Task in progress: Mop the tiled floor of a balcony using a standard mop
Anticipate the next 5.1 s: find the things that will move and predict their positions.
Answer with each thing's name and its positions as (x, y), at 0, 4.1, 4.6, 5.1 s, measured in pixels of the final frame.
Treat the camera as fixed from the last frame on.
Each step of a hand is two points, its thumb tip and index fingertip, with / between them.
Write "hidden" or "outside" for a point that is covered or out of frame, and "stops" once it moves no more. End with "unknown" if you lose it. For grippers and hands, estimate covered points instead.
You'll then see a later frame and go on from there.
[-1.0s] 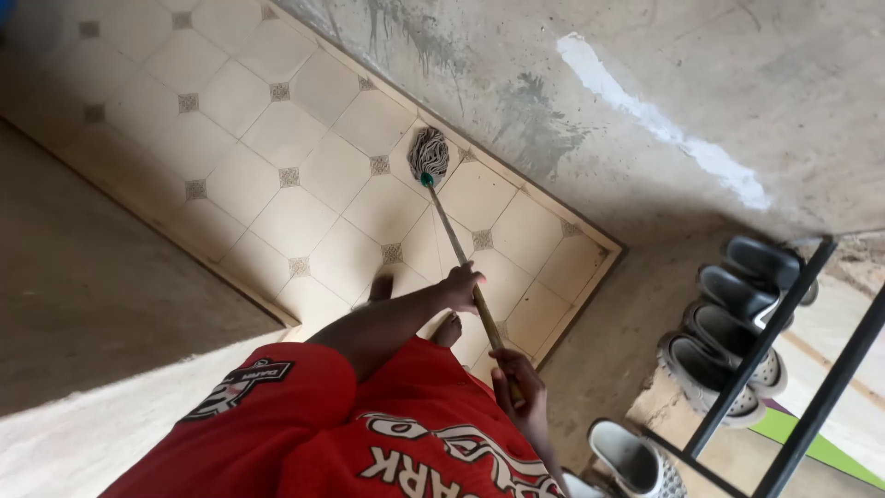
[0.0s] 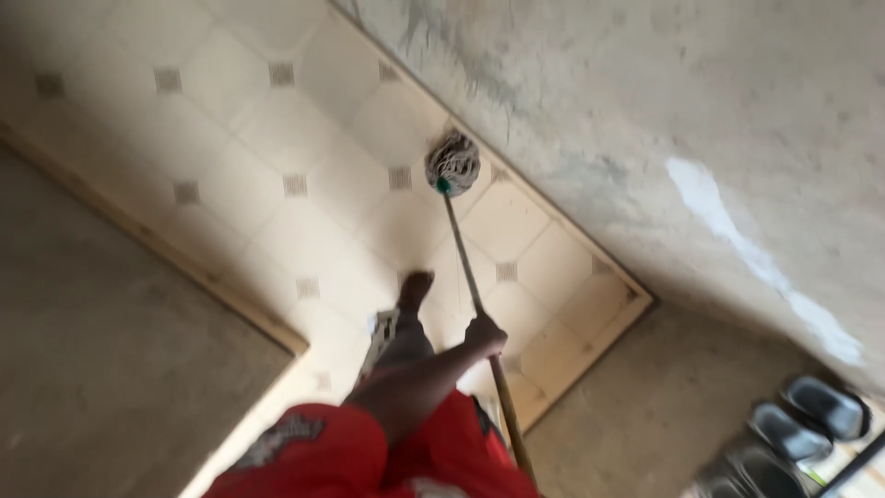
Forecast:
string mop with long handle: (469, 277) (333, 330) (427, 264) (531, 313)
left hand: (495, 340)/(475, 313) (400, 302)/(400, 308) (481, 267)/(477, 265) (547, 347)/(533, 322)

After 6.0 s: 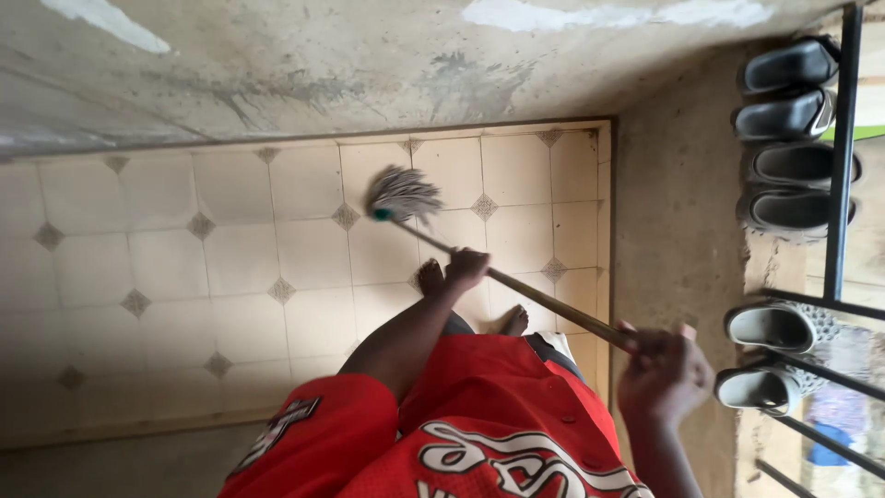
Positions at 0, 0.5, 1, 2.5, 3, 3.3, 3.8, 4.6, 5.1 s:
string mop with long handle: (440, 246) (450, 286) (582, 287) (465, 379) (557, 428) (650, 407) (697, 416) (514, 469) outside
left hand: (485, 255)/(482, 269) (468, 271)/(467, 275) (567, 257)/(557, 249) (488, 368)/(488, 368) (547, 382)/(540, 379) (635, 366)/(628, 355) (670, 410)/(694, 408) (537, 454)/(534, 448) (534, 451)/(535, 447)
right hand: (636, 336)/(639, 334) (611, 301)/(611, 336) (767, 376)/(770, 416) (632, 466)/outside outside outside outside outside outside

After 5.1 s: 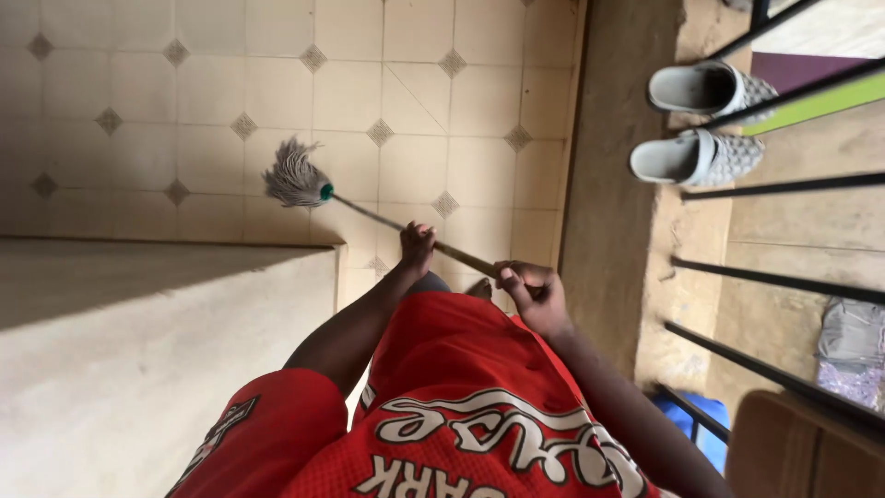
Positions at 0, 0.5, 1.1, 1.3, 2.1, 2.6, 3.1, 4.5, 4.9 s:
string mop with long handle: (394, 225) (521, 211) (555, 268) (542, 330) (404, 299) (410, 350) (529, 390) (397, 444) (456, 479)
left hand: (435, 238)/(435, 232) (551, 221)/(546, 214) (587, 300)/(572, 311) (567, 379)/(581, 379) (440, 315)/(440, 313) (443, 342)/(440, 326) (566, 388)/(559, 360) (439, 439)/(438, 433) (487, 436)/(491, 424)
right hand: (494, 265)/(515, 302) (603, 332)/(621, 364) (618, 431)/(588, 431) outside (499, 424)/(493, 422) (504, 465)/(506, 496) outside outside outside

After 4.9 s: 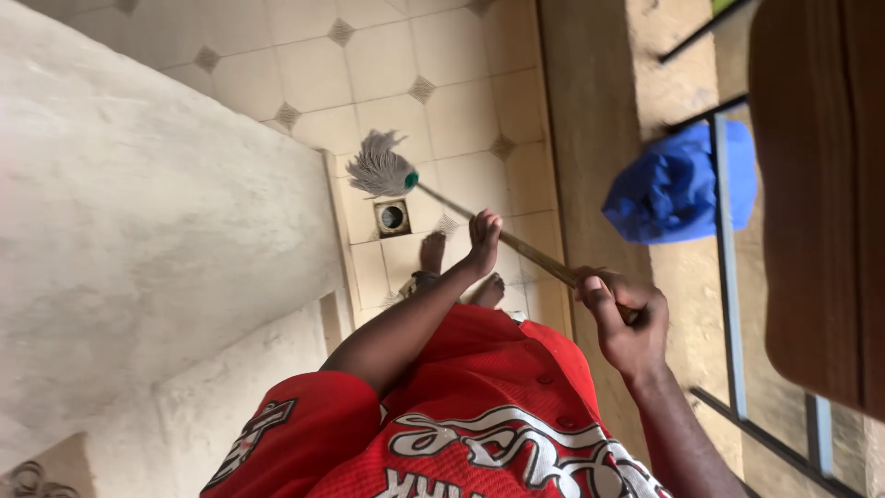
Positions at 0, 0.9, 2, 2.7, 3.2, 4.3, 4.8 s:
string mop with long handle: (465, 213) (569, 318) (403, 255) (447, 400) (497, 368) (511, 458) (414, 448)
left hand: (499, 218)/(502, 217) (588, 361)/(618, 353) (443, 272)/(442, 267) (481, 356)/(481, 353) (517, 325)/(510, 310) (554, 476)/(549, 459) (458, 451)/(454, 438)
right hand: (589, 278)/(600, 325) outside (507, 376)/(498, 408) (577, 474)/outside outside outside outside

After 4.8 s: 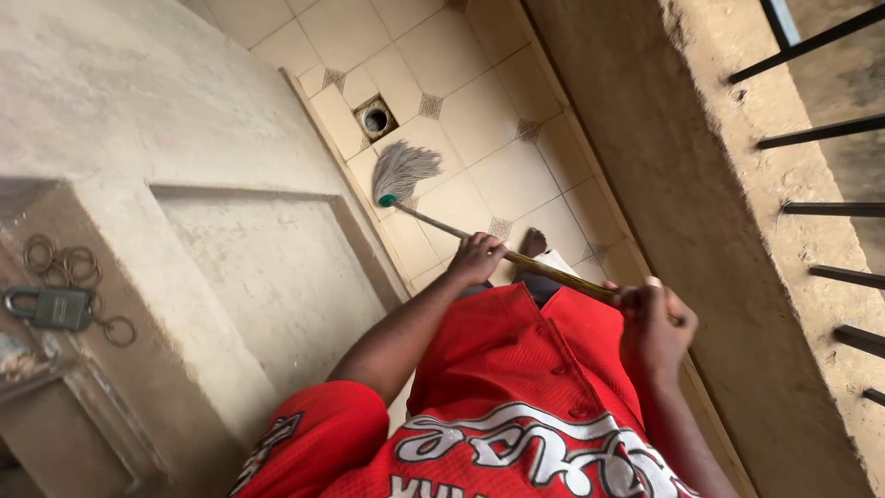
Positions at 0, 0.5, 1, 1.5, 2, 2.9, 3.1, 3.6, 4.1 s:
string mop with long handle: (456, 232) (520, 264) (623, 211) (699, 233) (590, 295) (570, 347) (626, 330) (716, 322) (671, 386)
left hand: (508, 251)/(502, 249) (562, 250)/(551, 246) (625, 200)/(613, 192) (738, 238)/(709, 249) (653, 303)/(635, 303) (585, 315)/(577, 315) (625, 297)/(616, 290) (694, 315)/(717, 297) (723, 388)/(709, 380)
right hand: (647, 281)/(635, 313) (715, 249)/(698, 287) (846, 256)/(859, 313) outside/(874, 340) (855, 415)/(848, 455) (780, 454)/outside (866, 491)/outside outside outside

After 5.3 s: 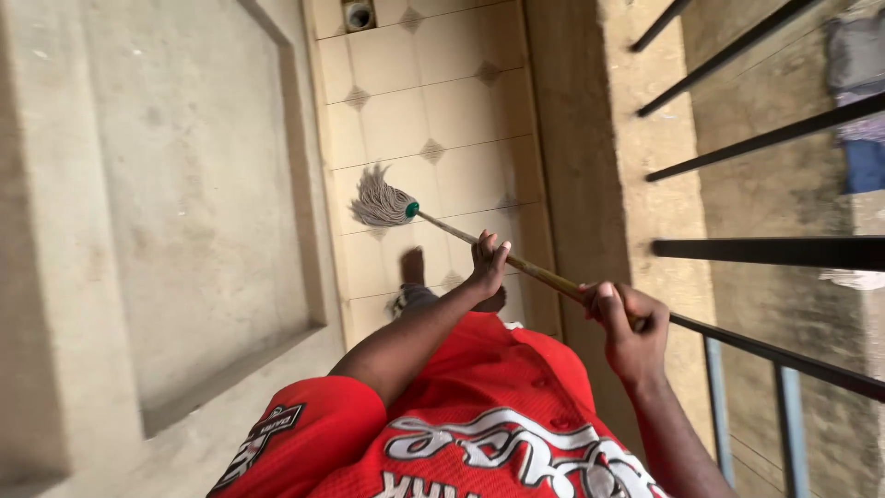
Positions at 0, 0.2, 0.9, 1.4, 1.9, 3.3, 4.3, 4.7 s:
string mop with long handle: (466, 238) (514, 234) (517, 285) (401, 284) (433, 352) (621, 418) (433, 416) (446, 446)
left hand: (507, 248)/(498, 236) (545, 244)/(539, 234) (562, 314)/(564, 315) (452, 299)/(451, 295) (474, 347)/(473, 338) (612, 424)/(622, 411) (465, 410)/(468, 402) (477, 408)/(475, 398)
right hand: (600, 285)/(598, 327) (640, 308)/(636, 351) (718, 439)/(695, 460) (539, 377)/(525, 395) (595, 391)/(580, 425) outside outside outside

